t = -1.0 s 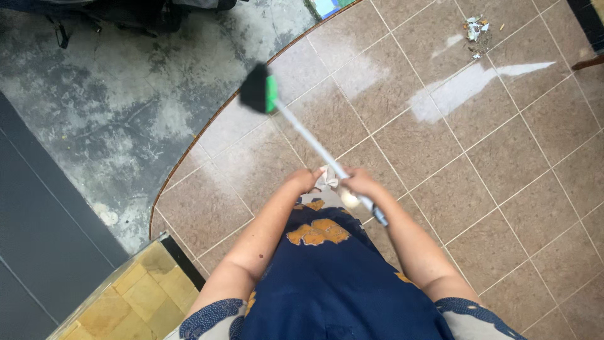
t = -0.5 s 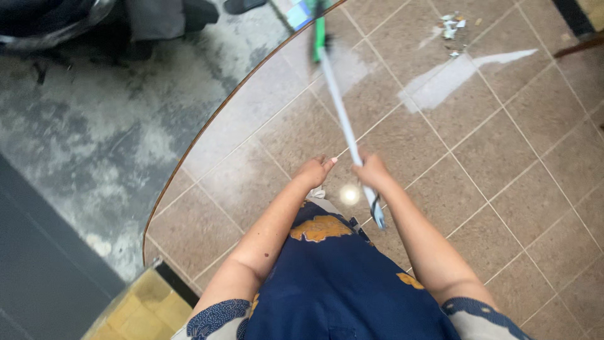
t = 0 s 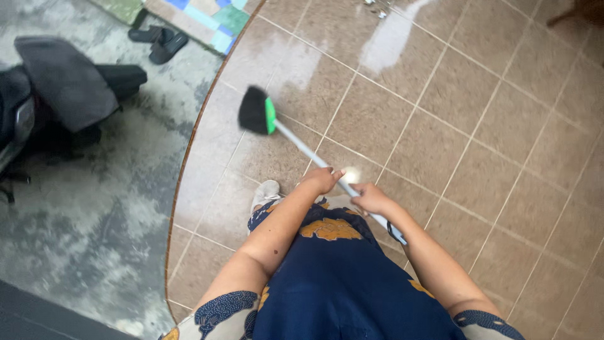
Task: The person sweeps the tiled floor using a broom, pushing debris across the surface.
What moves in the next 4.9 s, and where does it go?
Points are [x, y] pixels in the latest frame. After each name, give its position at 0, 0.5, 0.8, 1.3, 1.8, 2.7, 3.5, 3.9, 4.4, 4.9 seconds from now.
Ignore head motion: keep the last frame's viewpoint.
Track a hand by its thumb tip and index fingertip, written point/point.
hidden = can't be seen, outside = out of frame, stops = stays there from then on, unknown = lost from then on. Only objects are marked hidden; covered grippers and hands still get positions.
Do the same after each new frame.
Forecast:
green broom with black bristles and gray handle: [310, 154] [316, 123] [329, 153] [389, 249] [340, 299] [401, 251] [368, 180] [413, 272] [394, 264] [467, 300]
left hand: [342, 173]/[329, 175] [314, 176]/[317, 141] [326, 204]/[341, 191] [357, 282]/[376, 278] [326, 301]/[329, 301] [370, 276]/[380, 270] [354, 208]/[365, 206] [397, 317]/[411, 327] [381, 281]/[389, 284] [444, 339]/[459, 334]
right hand: [352, 201]/[347, 186] [320, 190]/[327, 171] [321, 215]/[332, 198] [362, 299]/[366, 284] [321, 327]/[331, 309] [378, 290]/[383, 286] [364, 218]/[363, 212] outside [397, 297]/[390, 300] outside

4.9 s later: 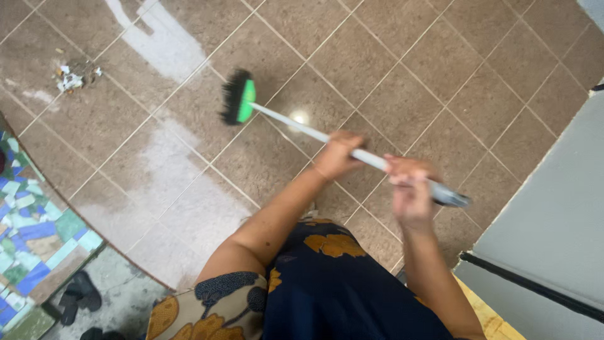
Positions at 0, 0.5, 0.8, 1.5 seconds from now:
green broom with black bristles and gray handle: [321, 137] [408, 162] [327, 138] [410, 53]
left hand: [368, 161]/[367, 144] [430, 189]/[433, 183] [361, 163]/[365, 158] [445, 98]/[450, 91]
right hand: [417, 172]/[405, 179] [431, 180]/[434, 190] [376, 155]/[372, 162] [473, 68]/[467, 83]

